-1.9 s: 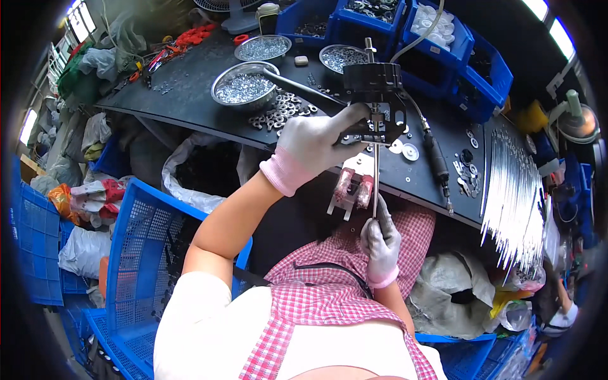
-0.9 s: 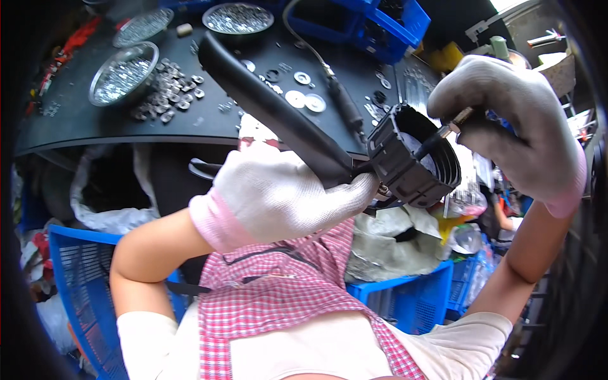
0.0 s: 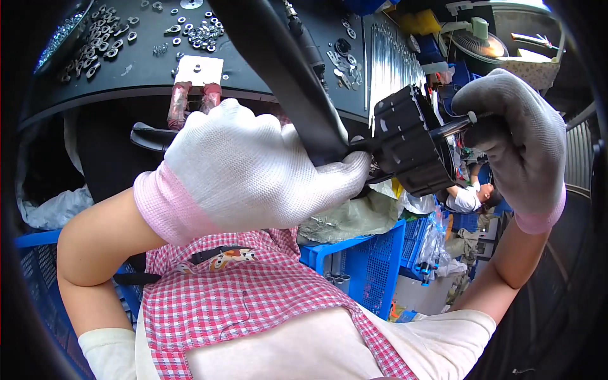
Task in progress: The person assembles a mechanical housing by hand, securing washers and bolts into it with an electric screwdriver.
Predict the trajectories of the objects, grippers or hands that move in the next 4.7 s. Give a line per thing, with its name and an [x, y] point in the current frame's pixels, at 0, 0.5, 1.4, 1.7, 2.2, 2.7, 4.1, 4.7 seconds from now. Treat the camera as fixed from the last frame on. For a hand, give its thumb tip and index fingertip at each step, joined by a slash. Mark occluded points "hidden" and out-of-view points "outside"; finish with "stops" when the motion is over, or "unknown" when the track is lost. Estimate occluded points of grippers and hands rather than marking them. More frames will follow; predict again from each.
black caulking gun housing with handle: [359, 150] [367, 136] [424, 207] [442, 234] [371, 51] [348, 48] [353, 109] [352, 105]
long steel rod: [448, 129] [455, 115] hidden hidden hidden hidden [346, 167] [335, 157]
flat metal release lever: hidden hidden hidden hidden hidden hidden [306, 138] [293, 135]
left hand: [307, 163]/[342, 160] [304, 150]/[337, 141] [459, 176]/[441, 169] [467, 177]/[448, 171] [496, 196]/[474, 188] [476, 198]/[454, 191] [282, 138]/[310, 86] [269, 135]/[327, 105]
right hand: [464, 140]/[468, 102] [470, 129]/[468, 88] [474, 208]/[489, 147] [469, 196]/[476, 138] [480, 216]/[492, 167] [468, 195]/[474, 146] [458, 88]/[405, 59] [440, 73]/[385, 40]

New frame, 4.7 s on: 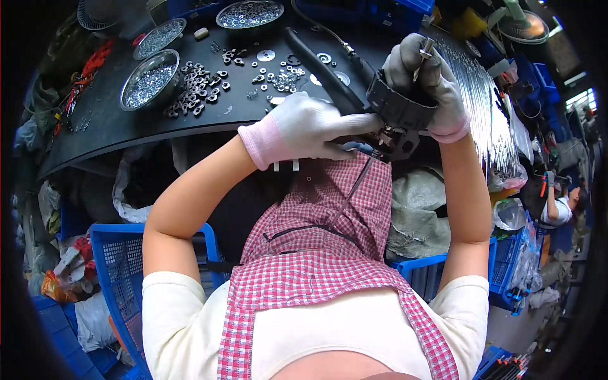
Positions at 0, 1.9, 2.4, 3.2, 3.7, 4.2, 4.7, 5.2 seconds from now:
black caulking gun housing with handle: [393, 116] [287, 114] [273, 101] [359, 61] [365, 61] [307, 74] [252, 83] [231, 130]
long steel rod: [375, 152] [466, 35] [389, 79] [386, 96] stops
long steel rod: hidden hidden hidden hidden hidden hidden [454, 62] [440, 109]
flat metal release lever: [361, 148] [288, 155] [319, 130] [373, 89] [378, 92] [309, 112] [195, 135] [163, 168]
left hand: [344, 151]/[379, 120] [289, 156]/[293, 127] [282, 142]/[276, 111] [355, 108]/[349, 68] [356, 110]/[350, 70] [305, 120]/[303, 82] [185, 155]/[276, 92] [190, 193]/[288, 173]
right hand: [440, 68]/[397, 58] [574, 85]/[577, 91] [415, 136]/[413, 121] [371, 94]/[363, 89] [366, 104]/[363, 103] [429, 98]/[434, 99] [463, 61]/[453, 52] [486, 133]/[487, 105]

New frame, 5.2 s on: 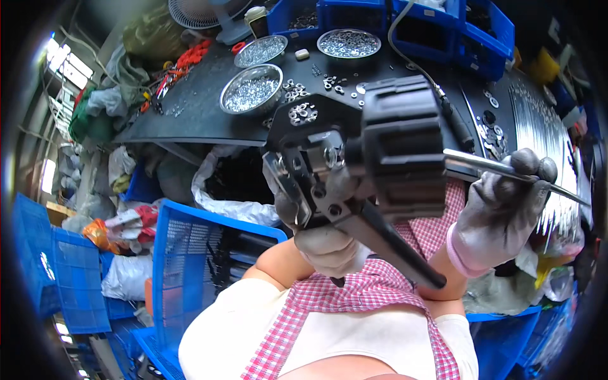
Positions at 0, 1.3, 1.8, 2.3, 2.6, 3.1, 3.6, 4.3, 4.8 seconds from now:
black caulking gun housing with handle: [347, 163] [417, 193] [396, 226] [386, 233] [389, 226] [359, 210] [362, 221] [363, 227] [352, 215]
long steel rod: [513, 173] [516, 170] [478, 229] [469, 233] hidden hidden hidden hidden [395, 233]
flat metal release lever: [282, 179] [362, 209] [343, 227] [340, 229] [343, 225] [321, 197] [327, 206] [330, 210] [328, 198]
left hand: [296, 204]/[388, 210] [352, 205]/[418, 209] [327, 210]/[392, 229] [317, 215]/[377, 246] [330, 213]/[379, 242] [301, 187]/[357, 224] [315, 188]/[350, 234] [325, 198]/[356, 231] [326, 199]/[349, 219]
right hand: [546, 199]/[550, 174] [513, 205]/[505, 191] [471, 236]/[464, 212] [461, 244]/[449, 221] [458, 235]/[447, 208] [438, 245]/[424, 221] [419, 254]/[406, 229] [417, 247]/[403, 231] [403, 242]/[392, 230]

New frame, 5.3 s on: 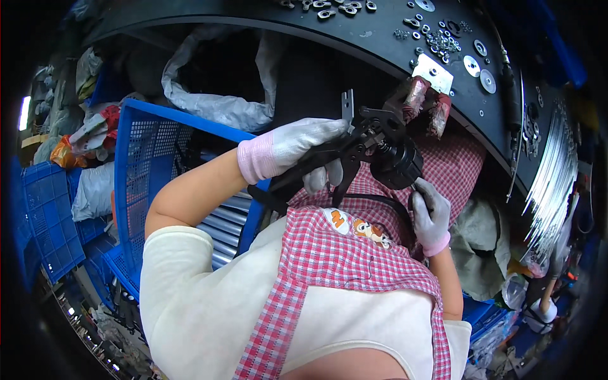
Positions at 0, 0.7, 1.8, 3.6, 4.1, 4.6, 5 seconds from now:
black caulking gun housing with handle: [371, 147] [315, 131] [317, 131] [313, 126] [356, 119] [414, 127] [412, 144]
long steel rod: [415, 189] [357, 156] [379, 175] [355, 149] [416, 173] [478, 180] hidden
flat metal release lever: [348, 106] [290, 113] hidden hidden hidden hidden hidden
small coil spring: hidden hidden [412, 17] hidden [265, 90] [329, 74] [344, 146]
left hand: [341, 123]/[357, 143] [272, 121]/[276, 116] [410, 21]/[405, 7] [282, 120]/[279, 119] [259, 101]/[271, 79] [322, 124]/[315, 52] [317, 212]/[342, 77]
right hand: [417, 195]/[412, 179] [366, 164]/[368, 144] [414, 32]/[412, 25] [360, 153]/[355, 142] [407, 166]/[390, 144] [454, 176]/[439, 151] [448, 185]/[432, 154]

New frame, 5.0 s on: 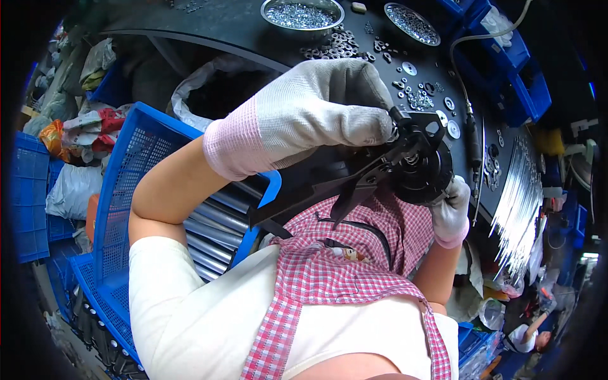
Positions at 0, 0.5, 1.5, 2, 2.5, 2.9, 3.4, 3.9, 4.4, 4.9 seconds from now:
black caulking gun housing with handle: [404, 160] [392, 163] [289, 194] [382, 201] [405, 208] [416, 211] [421, 213] [425, 204] [420, 200] [410, 184]
flat metal release lever: hidden hidden hidden [442, 180] [466, 181] [478, 190] [477, 187] stops
small coil spring: [392, 132] [378, 149] [258, 204] [345, 198] [413, 192] [450, 188] [459, 191] [460, 182] [452, 175] [434, 157]
left hand: [399, 139]/[383, 109] [379, 149]/[395, 126] [254, 209]/[308, 141] [420, 158]/[417, 171] [429, 190]/[427, 178] [439, 180]/[446, 176] [443, 190]/[447, 182] [447, 181]/[453, 169] [443, 176]/[444, 176] [425, 157]/[432, 156]
right hand: [427, 191]/[413, 176] [424, 190]/[411, 180] [328, 193]/[318, 184] [435, 185]/[437, 147] [445, 183]/[445, 152] [462, 200]/[454, 175] [468, 209]/[460, 183] [475, 198]/[465, 170] [473, 183]/[461, 160] [482, 199]/[474, 142]

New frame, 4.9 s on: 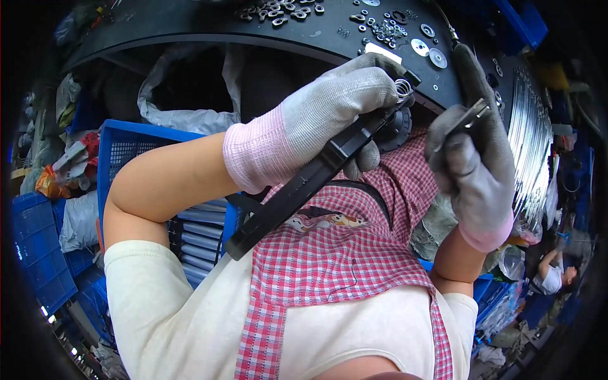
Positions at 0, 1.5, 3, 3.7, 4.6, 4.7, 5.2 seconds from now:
black caulking gun housing with handle: [369, 130] [376, 184] [278, 45] [105, 109] [234, 112] stops
long steel rod: hidden hidden [368, 114] [241, 111] [167, 120] stops
flat metal release lever: [467, 119] [431, 138] [452, 150] [338, 27] [256, 95] stops
small coil spring: [403, 89] hidden hidden hidden [249, 105] stops
left hand: [385, 90]/[403, 89] [426, 117]/[424, 115] [214, 46]/[257, 4] [105, 116]/[109, 84] [248, 116]/[232, 91] [247, 118]/[232, 92] [246, 119]/[226, 91]
right hand: [476, 144]/[456, 60] [435, 166]/[425, 135] [474, 137]/[469, 116] [329, 37]/[333, 32] [248, 102]/[258, 110] [246, 106]/[257, 112] [247, 110]/[259, 111]

